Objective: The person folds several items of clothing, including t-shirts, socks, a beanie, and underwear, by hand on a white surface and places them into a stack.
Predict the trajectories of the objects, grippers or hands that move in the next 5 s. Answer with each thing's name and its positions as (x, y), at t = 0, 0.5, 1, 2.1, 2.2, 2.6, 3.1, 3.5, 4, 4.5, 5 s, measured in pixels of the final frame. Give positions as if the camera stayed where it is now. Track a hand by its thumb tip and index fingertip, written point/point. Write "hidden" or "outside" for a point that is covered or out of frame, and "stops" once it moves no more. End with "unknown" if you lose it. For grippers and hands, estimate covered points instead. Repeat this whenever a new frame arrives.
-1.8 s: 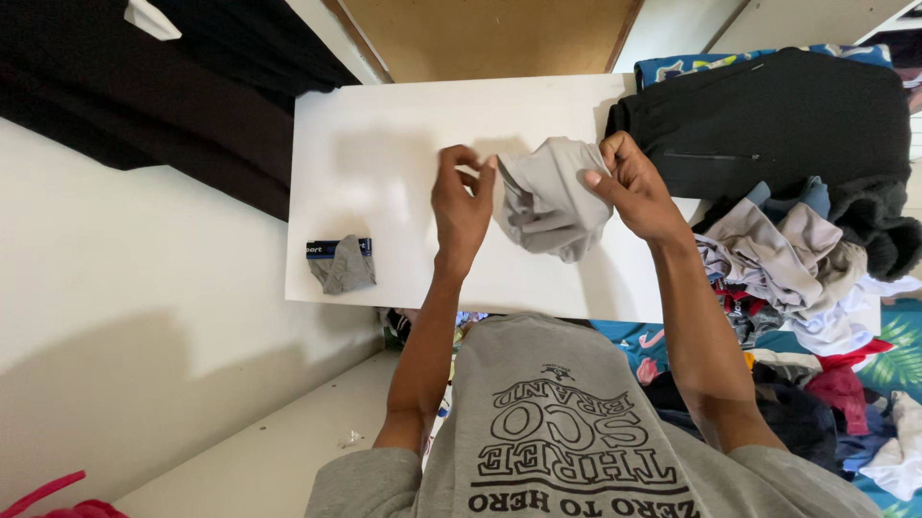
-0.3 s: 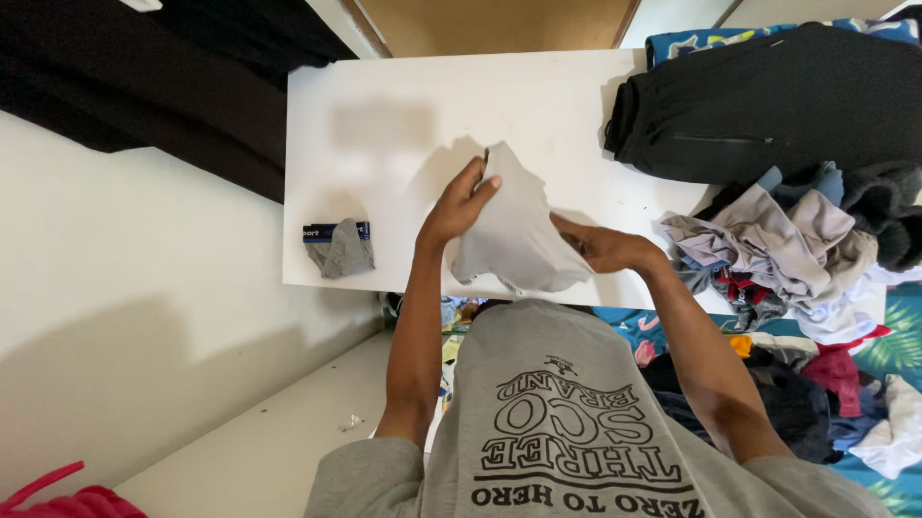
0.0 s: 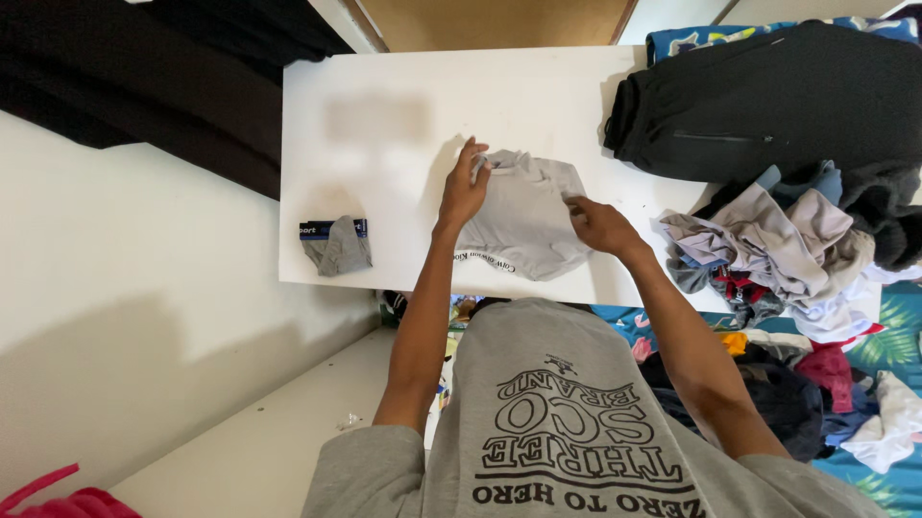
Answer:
light gray boxer briefs with white waistband: (524, 216) (516, 219) (517, 214) (519, 207) (516, 205) (513, 260) (522, 226) (518, 229) (520, 231) (516, 153) (500, 209)
left hand: (489, 162)/(486, 146) (455, 284)/(455, 255) (458, 246)/(456, 234) (396, 205)/(400, 191) (390, 203)/(388, 188) (389, 241)/(400, 240) (439, 162)/(437, 175) (445, 178)/(438, 170) (441, 178)/(435, 185) (408, 149)/(406, 143) (430, 274)/(427, 271)
right hand: (578, 218)/(568, 200) (537, 272)/(547, 270) (530, 270)/(522, 251) (628, 178)/(609, 173) (637, 179)/(619, 166) (657, 244)/(616, 250) (600, 151)/(593, 165) (577, 167)/(586, 161) (583, 162)/(592, 162) (626, 126)/(631, 126) (582, 280)/(580, 274)

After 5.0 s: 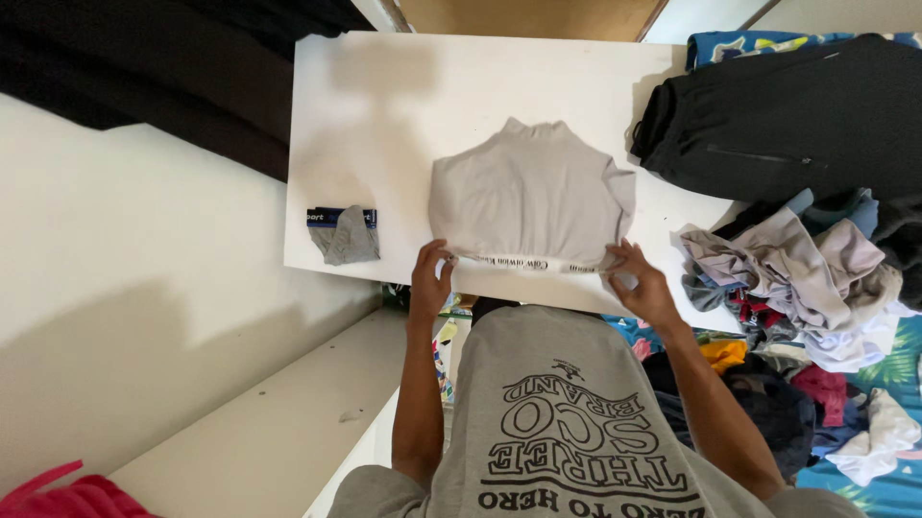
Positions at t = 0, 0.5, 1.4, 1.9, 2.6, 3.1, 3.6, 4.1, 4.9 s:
light gray boxer briefs with white waistband: (530, 197) (522, 212) (520, 209) (519, 204) (472, 222) (447, 238) (438, 250) (449, 245) (457, 217)
left hand: (451, 260)/(447, 256) (451, 288)/(446, 266) (565, 303)/(568, 276) (596, 288)/(597, 280) (549, 294)/(543, 295) (466, 291)/(452, 288) (433, 305)/(424, 295) (430, 294)/(417, 294) (511, 274)/(487, 237)
right hand: (609, 279)/(608, 272) (604, 268)/(605, 265) (645, 203)/(629, 179) (634, 195)/(618, 185) (544, 183)/(535, 170) (422, 202)/(423, 188) (387, 221)/(386, 212) (396, 215)/(397, 193) (488, 156)/(489, 145)

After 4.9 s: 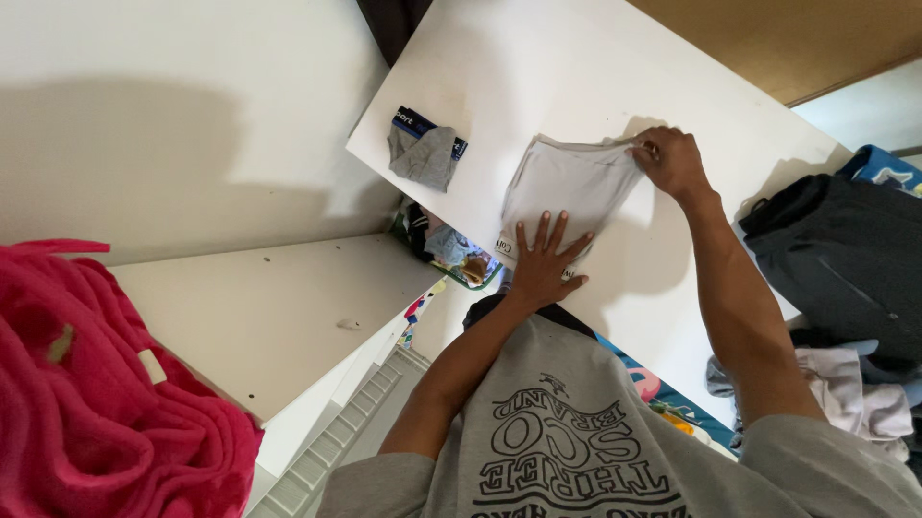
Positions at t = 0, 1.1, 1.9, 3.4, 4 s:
light gray boxer briefs with white waistband: (566, 199) (595, 180) (611, 242) (660, 204) (664, 213)
left hand: (591, 279)/(590, 233) (552, 252)/(546, 207) (533, 283)/(554, 270) (647, 219)/(667, 188) (634, 256)/(658, 200)
right hand: (629, 156)/(635, 146) (582, 277)/(580, 231) (600, 325)/(599, 300) (655, 220)/(674, 196) (641, 252)/(675, 212)

